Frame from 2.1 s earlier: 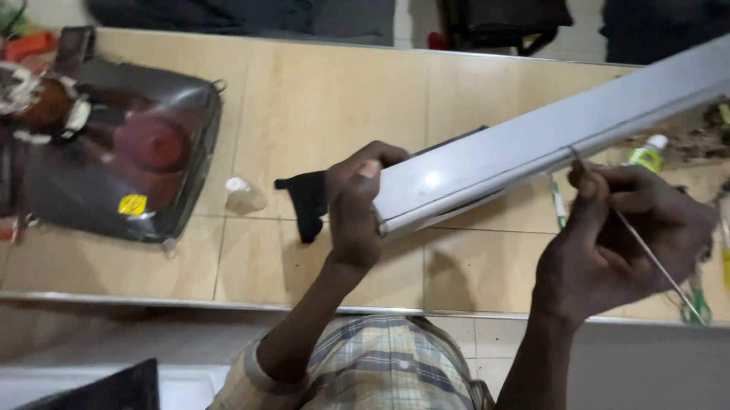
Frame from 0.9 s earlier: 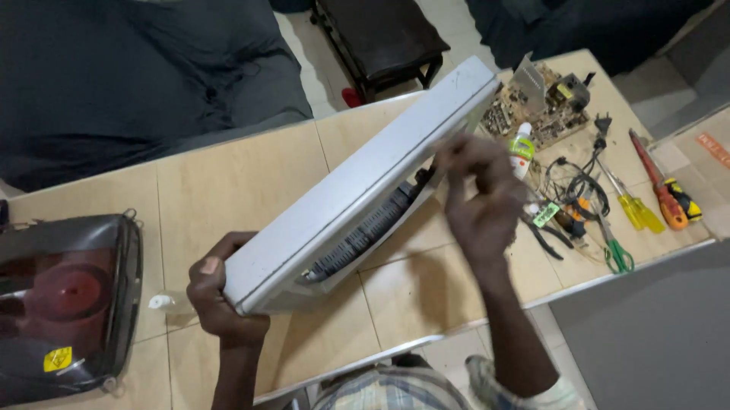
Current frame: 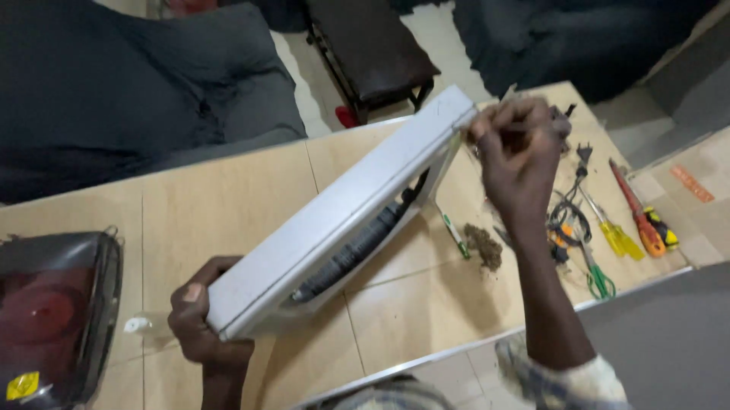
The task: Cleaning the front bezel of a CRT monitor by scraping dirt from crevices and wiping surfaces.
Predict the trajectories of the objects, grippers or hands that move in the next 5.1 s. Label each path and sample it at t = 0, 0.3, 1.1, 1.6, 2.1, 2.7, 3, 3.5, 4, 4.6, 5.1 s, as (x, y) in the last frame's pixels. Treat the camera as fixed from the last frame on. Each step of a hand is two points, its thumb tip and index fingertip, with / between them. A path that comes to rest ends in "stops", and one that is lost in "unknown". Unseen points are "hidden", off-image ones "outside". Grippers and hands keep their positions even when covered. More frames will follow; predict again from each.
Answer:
silver Sony CRT front bezel: (344, 225) (332, 225) (285, 235) (290, 225) (306, 207) (295, 214) (284, 222) (287, 224) (303, 232) (301, 233) (297, 245)
thin metal scraping tool: (534, 129) (547, 109) (519, 153) (505, 185) (497, 182) (476, 180) (471, 214) (525, 225) (476, 258) (463, 271) (443, 269)
left hand: (199, 289)/(253, 271) (172, 279)/(221, 253) (447, 172)/(423, 96) (431, 158)/(428, 103) (433, 152)/(429, 99) (423, 166)/(428, 99) (420, 150)/(419, 92) (397, 95)/(401, 78) (389, 118)/(378, 131) (358, 129)/(342, 157) (352, 152)/(340, 170)
right hand: (478, 117)/(497, 127) (497, 101)/(514, 104) (471, 141)/(492, 149) (466, 155)/(469, 185) (459, 147)/(461, 176) (439, 149)/(443, 194) (444, 185)/(437, 190) (504, 213)/(516, 223) (453, 249)/(460, 257) (434, 254)/(442, 257) (423, 249)/(426, 254)

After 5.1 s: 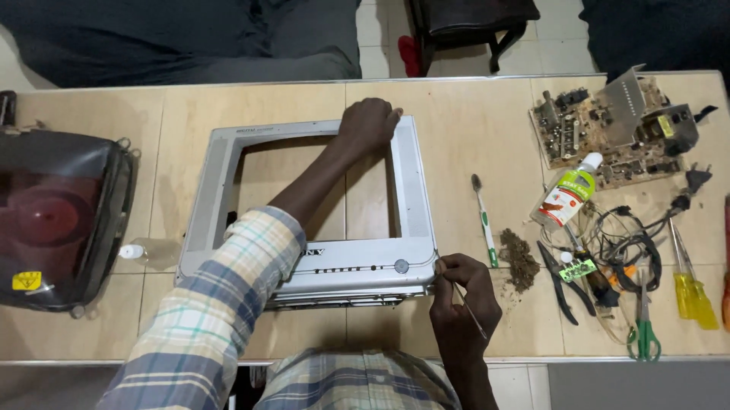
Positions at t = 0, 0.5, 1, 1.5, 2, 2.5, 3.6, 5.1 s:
silver Sony CRT front bezel: (311, 205) (309, 206) (301, 207) (299, 206) (302, 208) (292, 208) (295, 204) (302, 210)
thin metal scraping tool: (462, 297) (444, 249) (445, 240) (442, 247) (431, 149) (438, 200) (473, 278) (469, 265)
left hand: (398, 110)/(378, 130) (407, 230)/(390, 193) (404, 226)/(390, 195) (402, 229)/(386, 193) (402, 230)/(390, 200) (396, 230)/(382, 202) (395, 225)/(386, 199) (393, 225)/(391, 203)
right hand: (446, 265)/(447, 273) (432, 220)/(433, 238) (431, 216)/(443, 225) (422, 231)/(427, 245) (419, 135)/(419, 136) (417, 188)/(431, 196) (435, 255)/(452, 267) (425, 273)/(443, 267)

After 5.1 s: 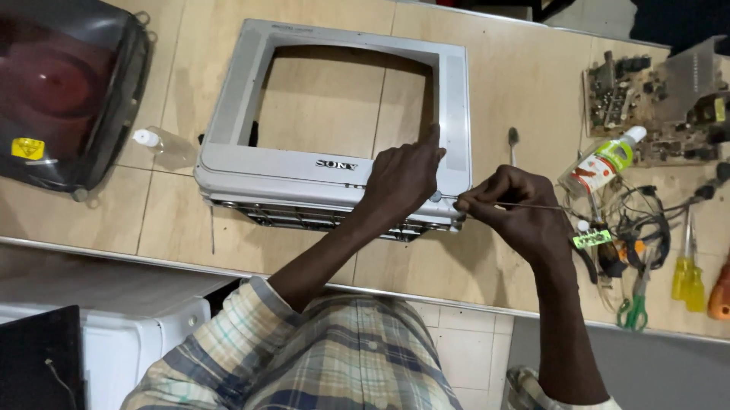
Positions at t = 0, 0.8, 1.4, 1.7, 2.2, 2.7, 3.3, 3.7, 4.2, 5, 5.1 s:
silver Sony CRT front bezel: (342, 123) (333, 122) (317, 124) (311, 121) (300, 127) (282, 133) (276, 133) (288, 127) (289, 116) stops
thin metal scraping tool: (511, 205) (477, 216) (437, 212) (372, 200) (317, 188) (288, 191) (228, 184) (215, 184) (204, 198) (171, 191) (162, 188)
left hand: (437, 154)/(436, 133) (313, 145)/(309, 137) (293, 144)/(299, 124) (208, 131)/(209, 112) (206, 133)/(212, 122) (190, 139)/(199, 121) (187, 139)/(200, 113) (171, 141)/(214, 149) (192, 140)/(228, 158) (209, 147)/(237, 155) (222, 154)/(243, 161)
right hand: (462, 208)/(482, 204) (426, 208)/(448, 212) (390, 211)/(416, 208) (324, 199)/(345, 198) (273, 187)/(294, 187) (244, 194)/(268, 191) (189, 187)/(209, 185) (177, 181)/(192, 184) (181, 171)/(193, 189) (162, 157)/(160, 184) (149, 157)/(155, 182)

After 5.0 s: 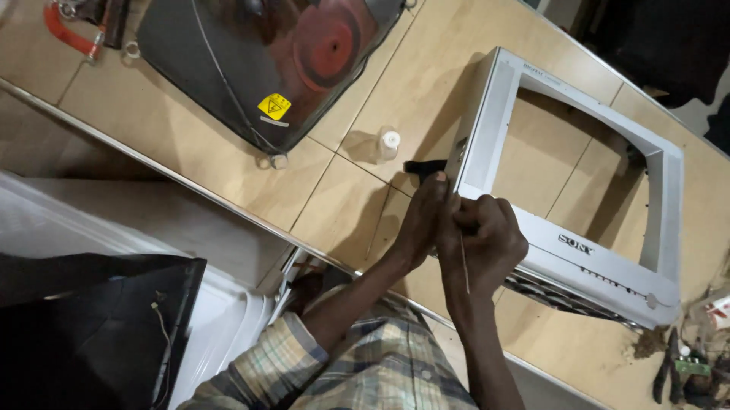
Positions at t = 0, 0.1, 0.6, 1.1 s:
silver Sony CRT front bezel: (567, 188) (565, 189) (573, 192) (574, 204)
thin metal scraping tool: (462, 243) (463, 241) (466, 242) (467, 261)
left hand: (442, 177)/(454, 191) (455, 191)/(456, 197) (459, 191)/(458, 208) (452, 202)/(448, 219)
right hand: (455, 200)/(456, 233) (452, 199)/(457, 232) (455, 198)/(458, 227) (456, 231)/(462, 240)

